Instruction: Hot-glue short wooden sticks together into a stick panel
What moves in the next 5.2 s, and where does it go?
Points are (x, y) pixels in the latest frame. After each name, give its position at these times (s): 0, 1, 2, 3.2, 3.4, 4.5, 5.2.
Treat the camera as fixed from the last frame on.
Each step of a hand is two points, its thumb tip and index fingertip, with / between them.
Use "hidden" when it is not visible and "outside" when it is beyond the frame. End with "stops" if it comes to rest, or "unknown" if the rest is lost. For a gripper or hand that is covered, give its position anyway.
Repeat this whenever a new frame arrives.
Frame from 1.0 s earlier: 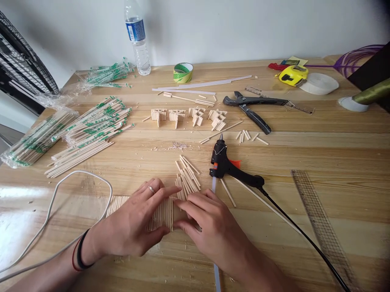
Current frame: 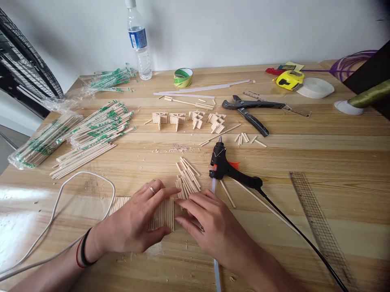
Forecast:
left hand: (164, 224)/(180, 191) (166, 224)/(187, 201) (165, 225)/(187, 203) (167, 226)/(190, 205) (167, 226)/(190, 204) (168, 212)/(177, 207) (168, 208)/(175, 213)
right hand: (180, 212)/(175, 208) (192, 200)/(188, 211) (192, 202)/(191, 220) (195, 206)/(195, 222) (195, 206)/(196, 223) (194, 207)/(191, 214) (189, 214)/(185, 220)

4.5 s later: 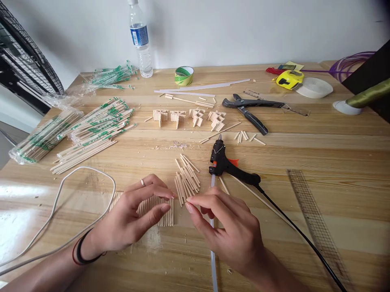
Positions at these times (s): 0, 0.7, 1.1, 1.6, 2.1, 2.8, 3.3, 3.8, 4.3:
left hand: (167, 206)/(177, 201) (168, 202)/(175, 208) (167, 202)/(176, 206) (167, 199)/(177, 206) (166, 198)/(174, 203) (166, 194)/(179, 194) (169, 201)/(172, 205) (179, 236)/(194, 243) (166, 213)/(179, 212)
right hand: (193, 202)/(190, 208) (188, 208)/(184, 213) (187, 207)/(183, 213) (186, 208)/(183, 212) (187, 207)/(183, 213) (187, 207)/(183, 212) (188, 205)/(183, 210) (173, 216)/(167, 201) (178, 215)/(176, 216)

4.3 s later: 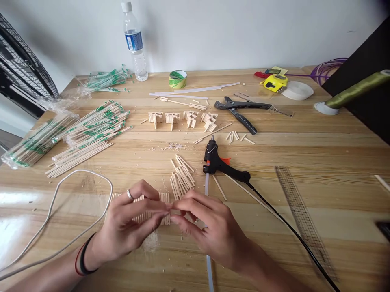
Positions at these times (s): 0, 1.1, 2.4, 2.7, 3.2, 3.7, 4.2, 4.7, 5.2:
left hand: (163, 211)/(174, 209) (168, 206)/(181, 203) (159, 200)/(174, 180) (158, 204)/(177, 189) (167, 219)/(188, 197) (169, 218)/(186, 189) (151, 215)/(177, 175) (144, 221)/(179, 177) (140, 211)/(172, 172)
right hand: (174, 213)/(172, 214) (177, 208)/(175, 207) (188, 200)/(192, 214) (192, 195)/(196, 213) (184, 195)/(181, 199) (186, 199)/(188, 209) (190, 191)/(184, 196) (195, 189)/(191, 197) (194, 192)/(194, 199)

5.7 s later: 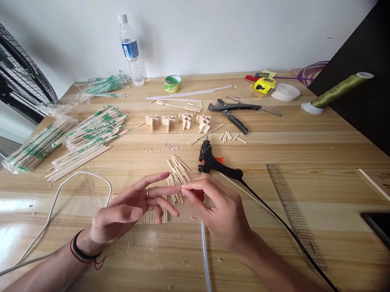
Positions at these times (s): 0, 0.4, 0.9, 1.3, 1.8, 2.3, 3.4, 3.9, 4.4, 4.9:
glued wooden stick panel: (139, 209) (139, 209) (139, 209) (139, 209) (139, 209) (139, 209) (120, 240) (110, 253) (121, 250) (120, 263)
left hand: (142, 217)/(171, 173) (145, 215)/(173, 174) (148, 187)/(152, 189) (145, 184)/(137, 202) (154, 188)/(155, 198) (151, 184)/(153, 198) (126, 245)/(137, 219) (119, 257)/(134, 231) (129, 249)/(140, 225) (140, 257)/(141, 228)
right hand: (187, 188)/(184, 193) (188, 190)/(186, 198) (188, 194)/(190, 202) (189, 194)/(195, 210) (189, 187)/(187, 195) (189, 189)/(187, 196) (165, 201)/(162, 207) (156, 226)/(150, 228) (149, 177)/(145, 189) (142, 215)/(152, 215)

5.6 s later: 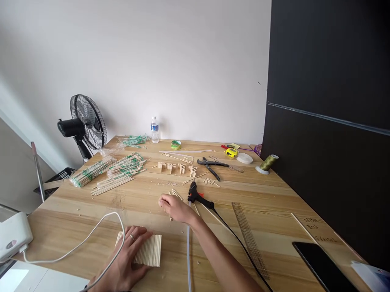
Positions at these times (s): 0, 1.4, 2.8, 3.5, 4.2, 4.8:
glued wooden stick panel: (139, 249) (148, 215) (151, 211) (156, 207) (157, 203) (158, 204)
black hot glue gun: (197, 196) (197, 194) (189, 207) (192, 213) stops
left hand: (145, 262)/(154, 236) (151, 226)/(156, 209) (163, 224)/(166, 207) (165, 218)/(169, 200) (167, 215)/(171, 197) (167, 215)/(171, 197)
right hand: (156, 204)/(156, 206) (204, 202)/(198, 191) (182, 207)/(190, 212) (187, 215)/(194, 222) (189, 215)/(197, 226) (188, 216)/(191, 227)

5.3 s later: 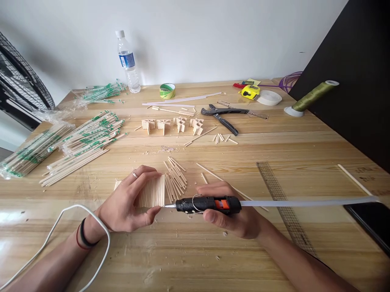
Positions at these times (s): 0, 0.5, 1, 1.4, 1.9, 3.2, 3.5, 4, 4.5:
black hot glue gun: (207, 204) (208, 203) (207, 202) (208, 201) (208, 198) (207, 191) (207, 190) (204, 187) (202, 187)
left hand: (158, 206)/(164, 177) (158, 206)/(163, 177) (159, 208)/(165, 179) (160, 209)/(167, 180) (160, 211)/(167, 180) (161, 214)/(170, 183) (161, 214)/(170, 183) (160, 213)/(169, 182) (160, 205)/(162, 185)
right hand: (202, 214)/(204, 222) (201, 212)/(207, 221) (200, 213)/(203, 218) (200, 209)/(204, 219) (201, 206)/(209, 214) (197, 194)/(217, 205) (196, 192)/(215, 204) (194, 190)/(203, 201) (190, 192)/(205, 199)

